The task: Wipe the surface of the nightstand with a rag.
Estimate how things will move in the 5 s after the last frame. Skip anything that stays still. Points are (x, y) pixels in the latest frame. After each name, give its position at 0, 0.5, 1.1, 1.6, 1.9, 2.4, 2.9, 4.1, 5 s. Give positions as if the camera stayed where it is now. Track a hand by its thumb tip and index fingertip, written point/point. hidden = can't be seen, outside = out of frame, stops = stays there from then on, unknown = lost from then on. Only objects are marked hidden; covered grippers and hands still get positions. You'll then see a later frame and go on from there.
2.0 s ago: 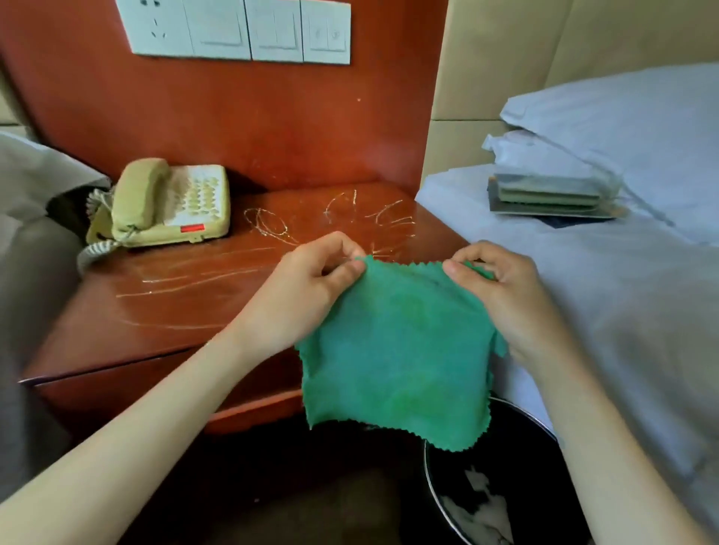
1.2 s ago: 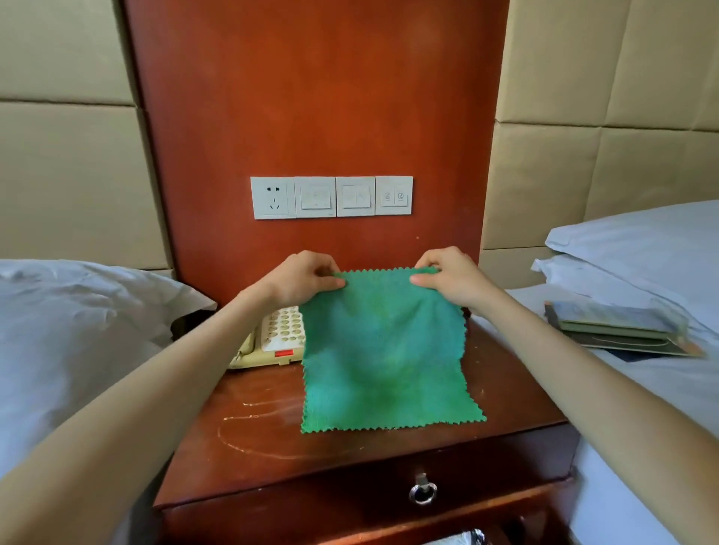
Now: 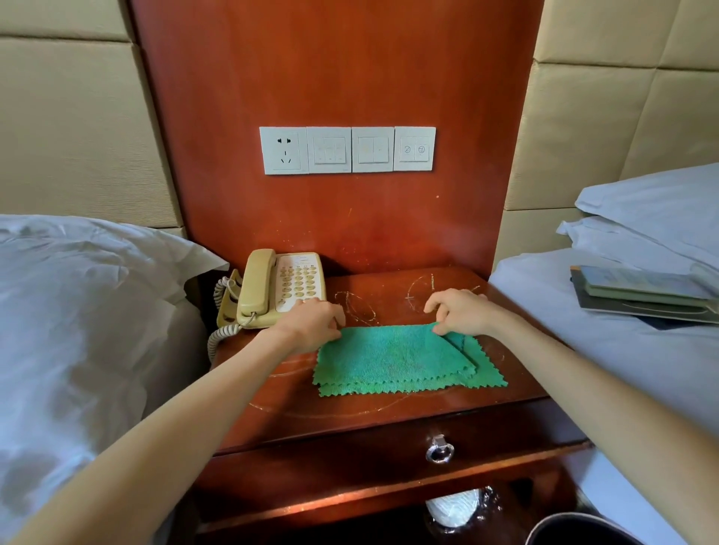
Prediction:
green rag: (399, 360) (398, 359) (396, 356) (397, 364) (396, 373) (385, 372) (398, 361) (440, 356) (449, 351)
left hand: (340, 328)/(343, 319) (338, 323)/(337, 323) (334, 318)/(335, 316) (336, 348)/(333, 344) (341, 388)/(337, 388) (341, 356)/(336, 344) (351, 333)/(347, 334) (468, 314)/(468, 322) (420, 358)/(420, 362)
right hand: (434, 330)/(424, 314) (447, 344)/(445, 336) (455, 336)/(447, 323) (452, 338)/(448, 339) (449, 387)/(460, 394) (404, 372)/(405, 369) (425, 337)/(430, 346) (510, 306)/(503, 298) (483, 348)/(479, 359)

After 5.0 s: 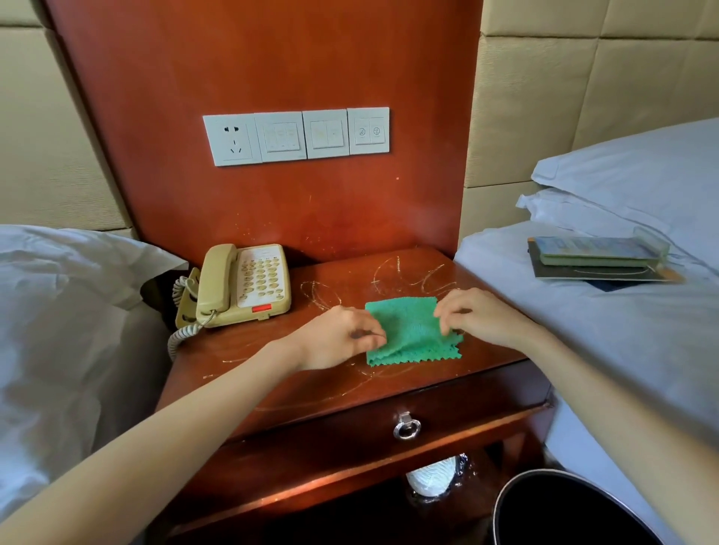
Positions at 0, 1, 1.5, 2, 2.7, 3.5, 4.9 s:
green rag: (411, 330) (474, 298) (421, 334) (449, 285) (404, 255) (384, 326) (205, 379)
left hand: (382, 340)/(383, 343) (295, 300)/(309, 309) (291, 303)/(305, 311) (285, 278)/(299, 285) (282, 282)/(283, 287) (274, 294)/(280, 299) (116, 376)/(129, 359)
right hand: (444, 324)/(440, 335) (439, 308)/(435, 292) (405, 357)/(390, 328) (417, 299)/(429, 270) (382, 260)/(388, 248) (371, 338)/(358, 316) (170, 401)/(159, 379)

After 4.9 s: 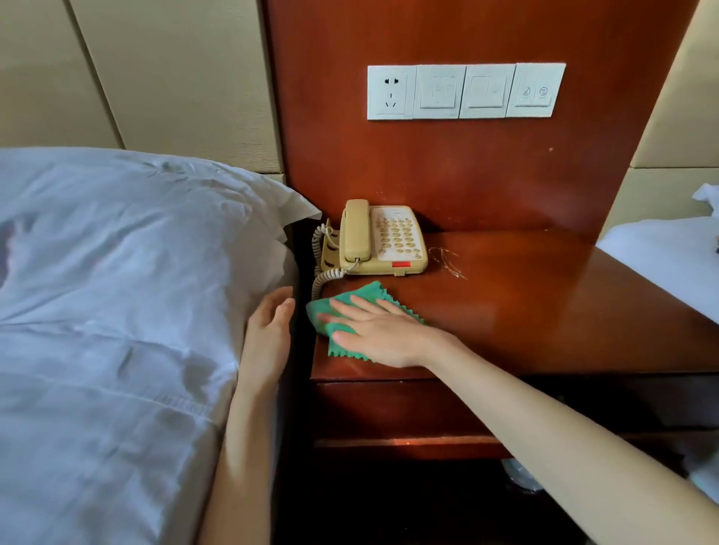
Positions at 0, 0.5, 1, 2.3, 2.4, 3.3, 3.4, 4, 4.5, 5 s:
green rag: (359, 318) (511, 316) (359, 353) (450, 257) (451, 254) (513, 236) (534, 236) (591, 298) (475, 323) (349, 308)
left hand: (286, 299)/(294, 287) (310, 310)/(316, 296) (293, 303)/(297, 288) (400, 325)/(393, 301) (399, 324)/(392, 302) (399, 317)/(390, 297) (398, 317)/(390, 298) (397, 319)/(387, 298) (374, 309)/(377, 293) (257, 329)/(280, 314)
right hand: (333, 331)/(318, 309) (488, 321)/(476, 294) (327, 376)/(308, 344) (434, 262)/(431, 250) (436, 257)/(430, 247) (496, 233)/(500, 223) (515, 237)/(521, 226) (576, 305)/(563, 279) (452, 337)/(434, 307) (318, 328)/(307, 303)

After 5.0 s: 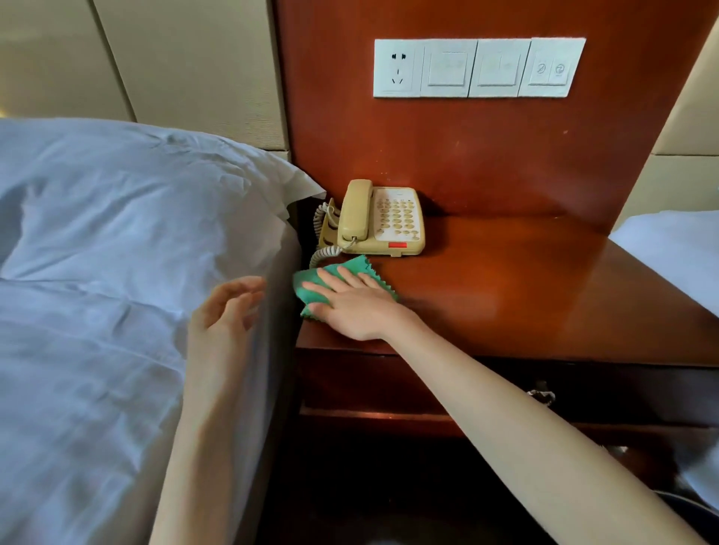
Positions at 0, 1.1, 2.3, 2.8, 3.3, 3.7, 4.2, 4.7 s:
green rag: (340, 285) (636, 308) (564, 219) (455, 220) (468, 251) (517, 287) (610, 295) (558, 282)
left hand: (245, 298)/(265, 283) (473, 296)/(480, 287) (481, 299)/(479, 283) (479, 298)/(478, 280) (476, 297)/(476, 280) (470, 296)/(471, 283) (453, 290)/(456, 279) (311, 284)/(325, 278)
right hand: (308, 302)/(301, 278) (622, 314)/(620, 287) (541, 217)/(552, 210) (439, 225)/(435, 215) (462, 268)/(447, 255) (502, 305)/(480, 279) (596, 301)/(587, 275) (528, 284)/(523, 264)

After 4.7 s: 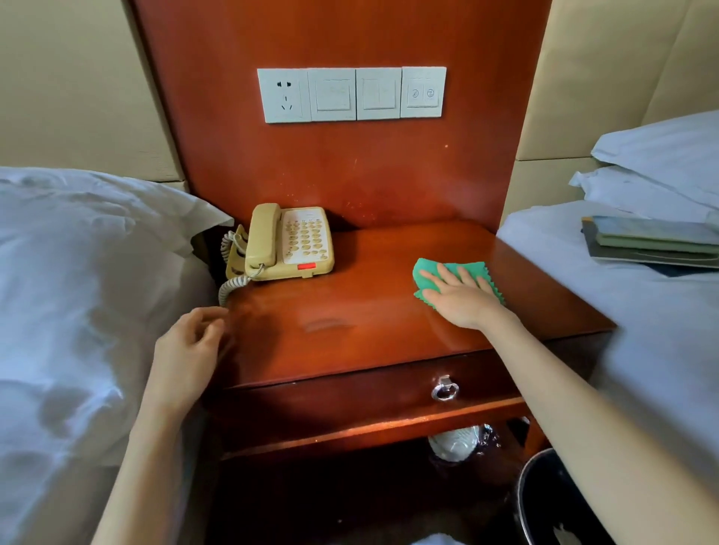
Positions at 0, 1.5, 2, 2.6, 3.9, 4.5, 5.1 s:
green rag: (453, 281) (501, 311) (557, 295) (514, 310) (500, 270) (460, 235) (386, 231)
left hand: (214, 320)/(229, 311) (348, 310)/(354, 301) (375, 318)/(375, 299) (378, 320)/(379, 303) (379, 322)/(379, 307) (382, 321)/(379, 312) (377, 322)/(373, 318)
right hand: (428, 287)/(423, 268) (489, 320)/(481, 291) (552, 305)/(549, 281) (496, 314)/(490, 290) (480, 276)/(481, 258) (441, 240)/(448, 227) (371, 239)/(372, 226)

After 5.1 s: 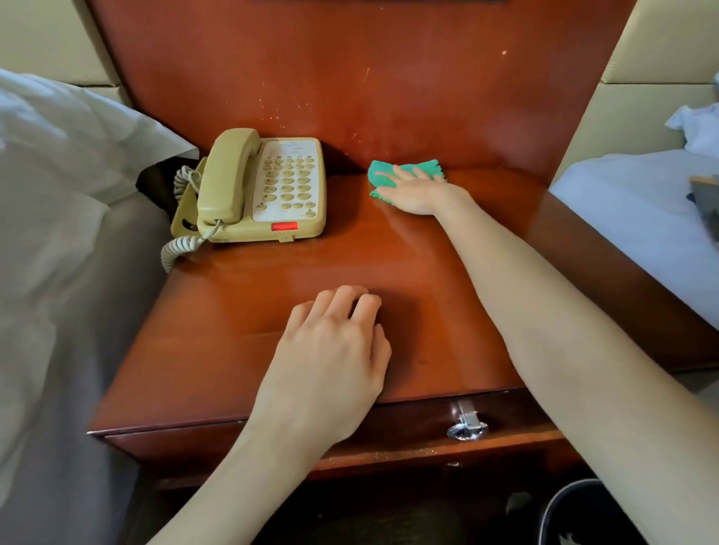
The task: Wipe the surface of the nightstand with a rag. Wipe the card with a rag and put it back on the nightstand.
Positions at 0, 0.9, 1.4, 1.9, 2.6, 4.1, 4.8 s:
green rag: (402, 178) (489, 291) (618, 298) (696, 328) (696, 328) (696, 328) (621, 321)
card in clear acrylic stand: outside outside outside outside (690, 207) (474, 105) (431, 176)
left hand: (376, 327)/(373, 313) (366, 317)/(364, 305) (393, 304)/(391, 298) (620, 227)/(621, 226) outside/(696, 207) (427, 185)/(436, 187) (380, 184)/(388, 197)
right hand: (381, 188)/(384, 170) (478, 315)/(450, 275) (613, 323)/(593, 276) outside outside (478, 202)/(471, 186) (553, 297)/(573, 245)

